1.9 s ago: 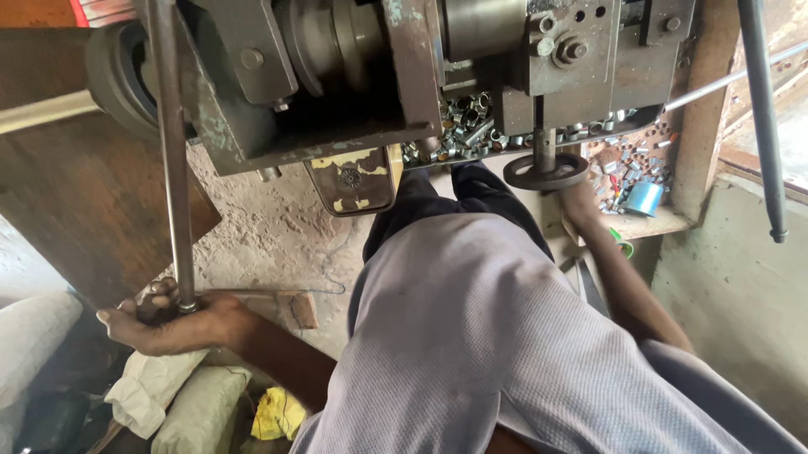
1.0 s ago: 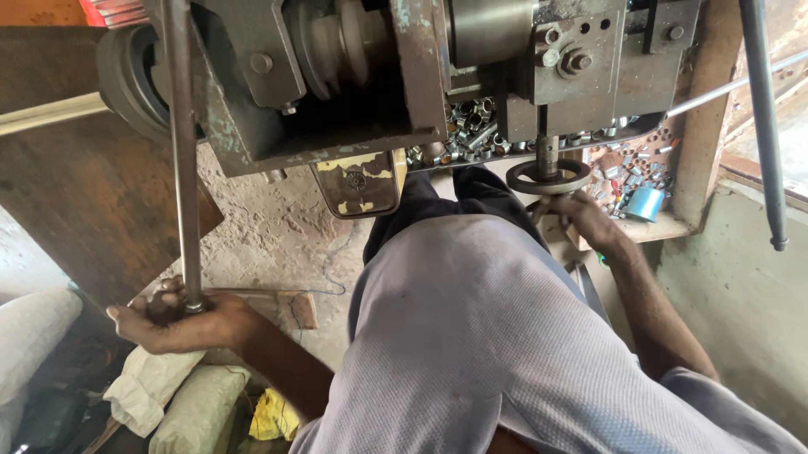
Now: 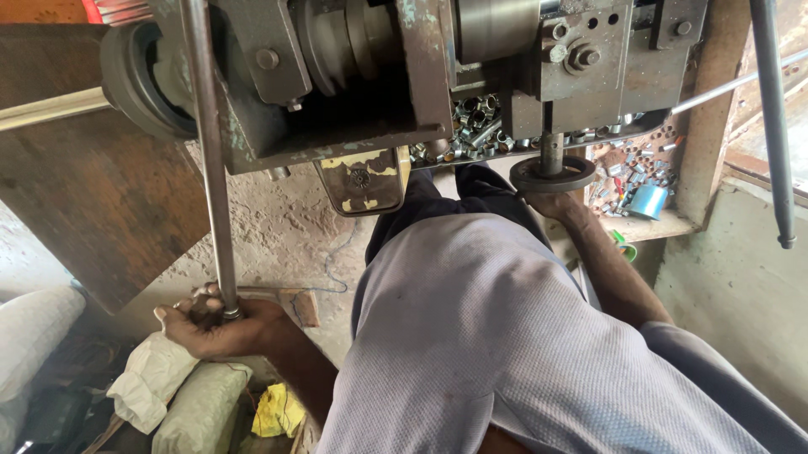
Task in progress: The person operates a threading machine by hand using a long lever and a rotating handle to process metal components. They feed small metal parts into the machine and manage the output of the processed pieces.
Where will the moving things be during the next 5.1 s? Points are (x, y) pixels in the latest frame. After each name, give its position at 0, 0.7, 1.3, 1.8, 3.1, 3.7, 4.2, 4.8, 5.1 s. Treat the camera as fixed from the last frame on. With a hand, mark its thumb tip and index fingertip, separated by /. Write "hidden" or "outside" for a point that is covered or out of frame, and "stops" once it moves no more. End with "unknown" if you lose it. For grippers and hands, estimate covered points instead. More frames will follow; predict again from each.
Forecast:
long steel lever: (212, 156) (191, 155) (193, 155) (197, 158) (187, 157) (194, 152) (189, 149) (186, 152) (201, 151)
left hand: (167, 322)/(171, 306) (114, 322)/(144, 313) (127, 325)/(155, 316) (128, 327)/(155, 319) (115, 326)/(146, 318) (124, 324)/(152, 316) (123, 322)/(153, 315) (122, 317)/(147, 314) (184, 301)/(151, 308)
right hand: (515, 187)/(515, 185) (527, 197)/(525, 206) (630, 157)/(575, 165) (602, 172)/(567, 185) (558, 185)/(551, 181) (628, 157)/(577, 165) (623, 159)/(571, 173) (542, 206)/(530, 213) (545, 174)/(540, 174)

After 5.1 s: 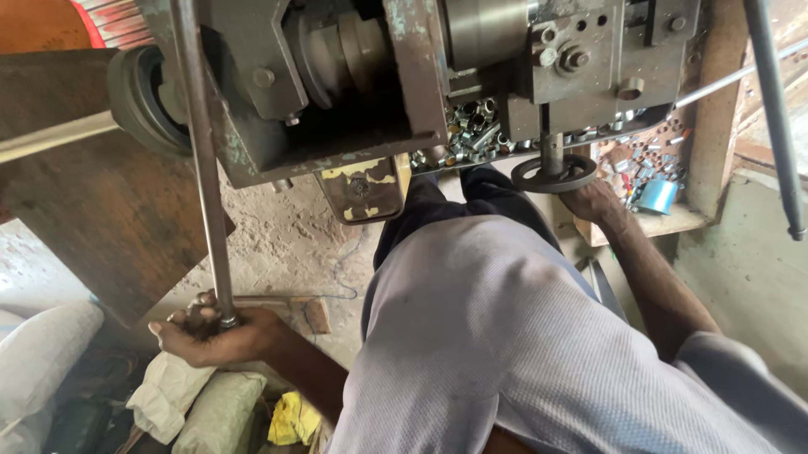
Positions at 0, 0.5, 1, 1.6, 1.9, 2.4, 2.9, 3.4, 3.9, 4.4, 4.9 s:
long steel lever: (206, 166) (200, 175) (265, 157) (256, 167) (270, 149) (208, 171) (207, 166) (210, 167) (208, 162) stops
round metal handwheel with crank handle: (553, 173) (553, 171) (565, 150) (553, 143) (567, 172) (560, 166) (561, 175) (561, 179) (562, 175) (559, 176) (555, 175)
left hand: (192, 313)/(161, 320) (144, 344)/(170, 334) (224, 298)/(238, 288) (233, 293)/(254, 284) (224, 281)/(230, 270) (180, 327)/(168, 329) (147, 338)/(173, 327) (149, 337)/(179, 330) (149, 337)/(182, 329) (149, 338)/(179, 329) (146, 331)/(169, 325)
right hand: (546, 176)/(542, 176) (537, 202)/(529, 214) (547, 155)/(537, 151) (529, 164)/(524, 156) (534, 178)/(532, 168) (522, 178)/(524, 177) (569, 184)/(561, 174) (631, 161)/(585, 176) (635, 155)/(581, 164) (584, 176)/(559, 191) (551, 206)/(542, 202)

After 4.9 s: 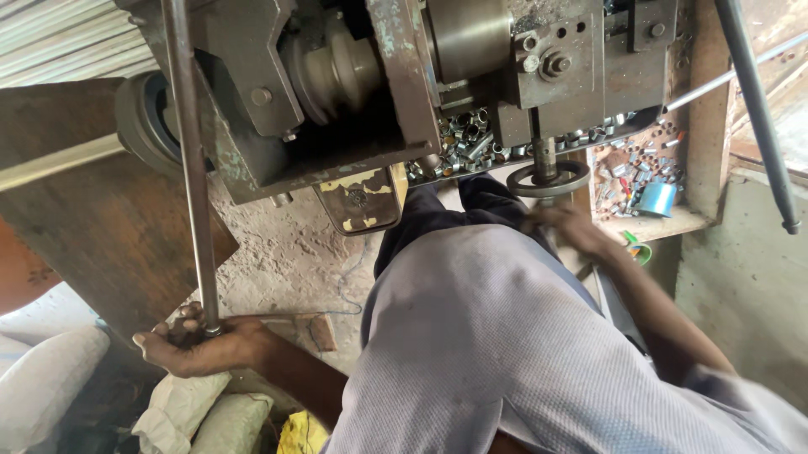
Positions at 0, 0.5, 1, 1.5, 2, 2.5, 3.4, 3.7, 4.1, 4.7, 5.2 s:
long steel lever: (194, 177) (210, 174) (240, 166) (256, 166) (258, 189) (249, 187) (255, 181) (258, 184) (261, 185) (256, 194) (260, 193)
round metal handwheel with crank handle: (547, 178) (534, 168) (527, 150) (531, 134) (539, 110) (539, 100) (542, 95) (543, 96) (542, 98) (538, 99) (536, 105)
left hand: (138, 342)/(161, 336) (191, 332)/(207, 326) (286, 292)/(279, 284) (312, 254)/(278, 228) (316, 244)/(266, 223) (311, 253)/(263, 223) (322, 250)/(283, 216) (324, 249)/(287, 218) (329, 246)/(291, 218) (324, 254)/(284, 226) (325, 254)/(288, 228)
right hand: (544, 208)/(535, 205) (527, 175)/(519, 174) (510, 168)/(497, 163) (511, 153)/(500, 149) (519, 133)/(508, 131) (526, 132)/(515, 128) (527, 132)/(519, 129) (520, 127)/(513, 124) (505, 123)/(499, 121) (505, 127)/(499, 131) (503, 130)/(497, 136)

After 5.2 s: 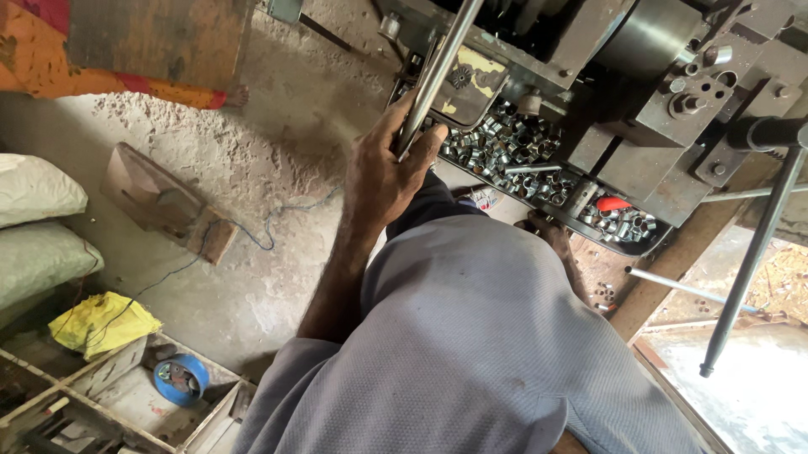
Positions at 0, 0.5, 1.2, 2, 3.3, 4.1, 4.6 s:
long steel lever: (457, 38) (447, 41) (427, 42) (355, 11) outside stops
round metal handwheel with crank handle: (568, 219) (569, 223) (560, 239) (528, 269) (529, 276) stops
left hand: (442, 132)/(421, 91) (424, 123)/(411, 95) (355, 109)/(353, 99) (164, 80)/(181, 58) (139, 49)/(163, 62) (146, 55)/(164, 62) (144, 46)/(169, 69)
right hand: (533, 217)/(524, 218) (536, 218)/(529, 216) (525, 229)/(519, 232) (500, 262)/(501, 253) (507, 276)/(497, 275) (588, 301)/(538, 289) (588, 296)/(538, 284)

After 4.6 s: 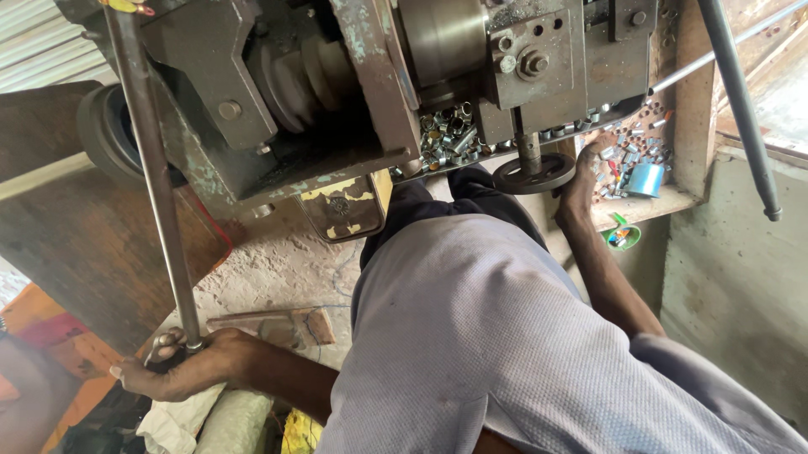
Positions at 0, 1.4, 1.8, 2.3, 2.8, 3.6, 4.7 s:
left hand: (119, 372)/(146, 361) (120, 380)/(125, 358) (121, 370)/(128, 354) (120, 371)/(130, 355) (118, 372)/(132, 357) (137, 373)/(150, 358) (117, 371)/(136, 355)
right hand: (602, 148)/(551, 164) (524, 203)/(517, 207) (532, 190)/(519, 203) (601, 149)/(553, 164) (590, 152)/(544, 170) (520, 184)/(518, 183) (602, 154)/(556, 161)

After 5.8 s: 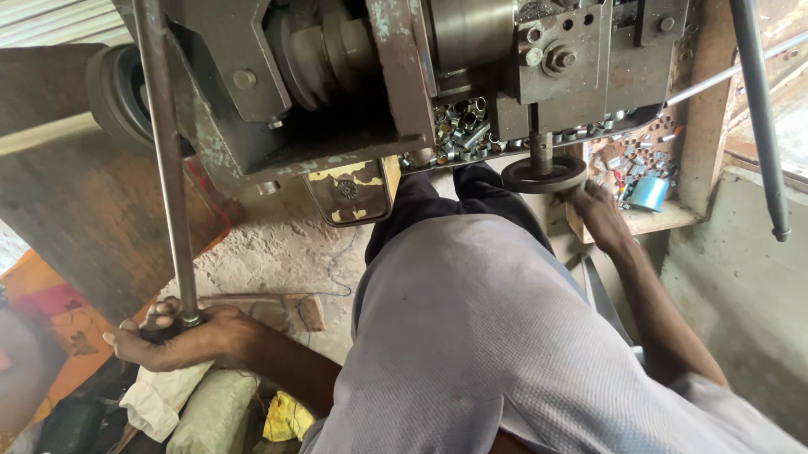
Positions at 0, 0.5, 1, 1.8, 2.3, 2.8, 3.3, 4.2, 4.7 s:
long steel lever: (169, 161) (174, 161) (174, 165) (179, 165) (181, 161) (195, 166) (178, 165) stops
left hand: (116, 340)/(132, 327) (121, 343)/(135, 325) (116, 339)/(131, 327) (123, 338)/(137, 326) (123, 335)/(140, 326) (145, 344)/(152, 322) (120, 337)/(136, 328) stops
right hand: (566, 192)/(553, 195) (522, 186)/(518, 179) (525, 191)/(521, 191) (617, 150)/(567, 158) (543, 179)/(536, 174) (538, 177)/(528, 175) (544, 178)/(539, 172) (615, 150)/(565, 158) (527, 176)/(521, 172)

